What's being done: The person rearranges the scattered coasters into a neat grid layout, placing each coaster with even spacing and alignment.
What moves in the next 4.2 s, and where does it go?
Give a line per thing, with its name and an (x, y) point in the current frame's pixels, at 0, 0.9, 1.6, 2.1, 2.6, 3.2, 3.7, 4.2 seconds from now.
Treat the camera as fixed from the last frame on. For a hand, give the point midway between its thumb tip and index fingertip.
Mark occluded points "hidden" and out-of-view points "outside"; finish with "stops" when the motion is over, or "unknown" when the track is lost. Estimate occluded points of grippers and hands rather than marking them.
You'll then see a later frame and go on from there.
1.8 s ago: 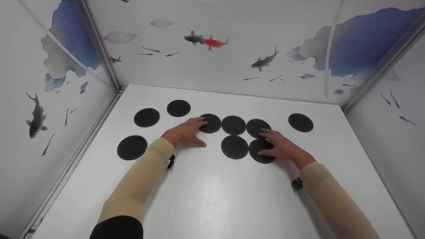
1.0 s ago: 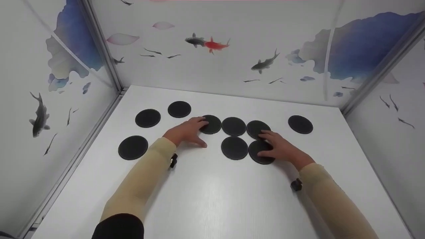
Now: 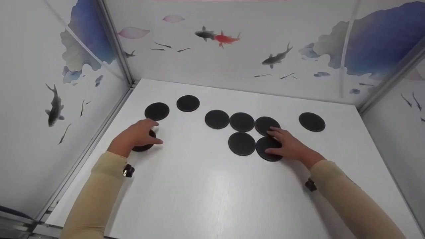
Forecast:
round black coaster: (141, 139) (141, 139) (143, 139) (153, 136) (166, 135) (183, 135) (194, 135) (200, 136)
left hand: (164, 134) (152, 138) (151, 138) (160, 137) (173, 135) (190, 135) (201, 136) (207, 137)

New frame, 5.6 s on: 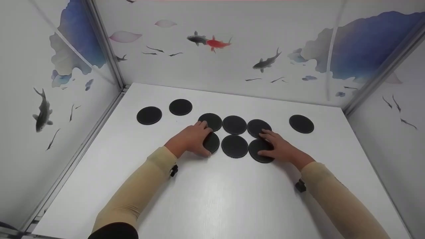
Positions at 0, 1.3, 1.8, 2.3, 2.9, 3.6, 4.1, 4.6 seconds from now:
left hand: (214, 143) (216, 144) (216, 145) (216, 144) (215, 144) (196, 130) (170, 113) (161, 113)

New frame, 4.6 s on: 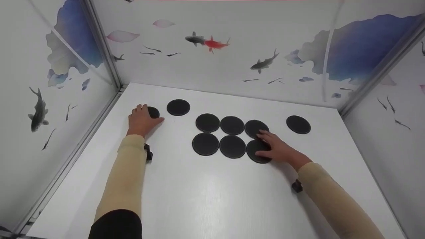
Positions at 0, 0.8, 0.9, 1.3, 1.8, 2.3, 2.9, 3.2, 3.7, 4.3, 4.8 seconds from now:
round black coaster: (147, 116) (148, 115) (148, 115) (149, 116) (151, 118) (155, 118) (166, 122) (173, 125) (185, 133) (190, 142) (197, 152)
left hand: (158, 113) (157, 115) (157, 115) (156, 115) (159, 116) (164, 116) (175, 122) (182, 126) (194, 135) (200, 143) (208, 152)

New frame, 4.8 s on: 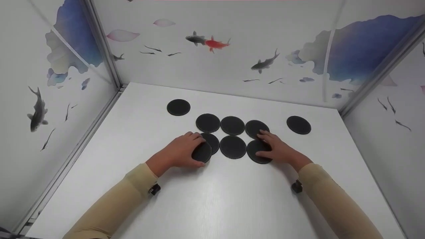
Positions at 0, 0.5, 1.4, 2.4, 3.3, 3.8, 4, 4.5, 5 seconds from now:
round black coaster: (198, 152) (202, 161) (204, 169) stops
left hand: (208, 153) (213, 162) (214, 171) (213, 171) (213, 172) (213, 173) (213, 173) (214, 173) (209, 156)

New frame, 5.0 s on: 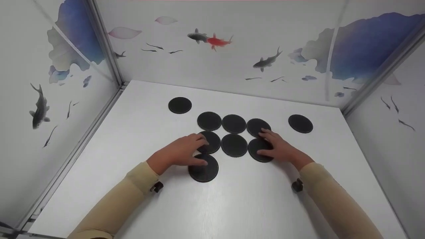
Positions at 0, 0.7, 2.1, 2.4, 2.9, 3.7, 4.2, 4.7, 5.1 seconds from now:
round black coaster: (180, 105) (180, 105) (181, 104) (181, 104) (181, 104) (182, 107) (186, 105) (192, 106) (200, 110)
left hand: (210, 154) (193, 118) (187, 104) (187, 106) (187, 107) (187, 108) (192, 107) (198, 108) (205, 112)

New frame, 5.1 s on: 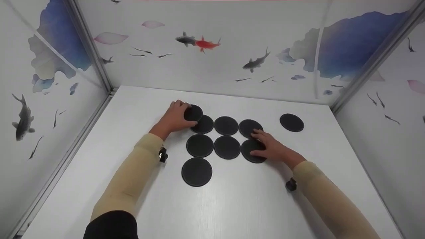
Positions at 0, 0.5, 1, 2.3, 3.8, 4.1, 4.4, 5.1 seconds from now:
round black coaster: (191, 114) (206, 124) (217, 132) (226, 155) (228, 173) stops
left hand: (197, 116) (212, 126) (223, 135) (232, 157) (234, 175) stops

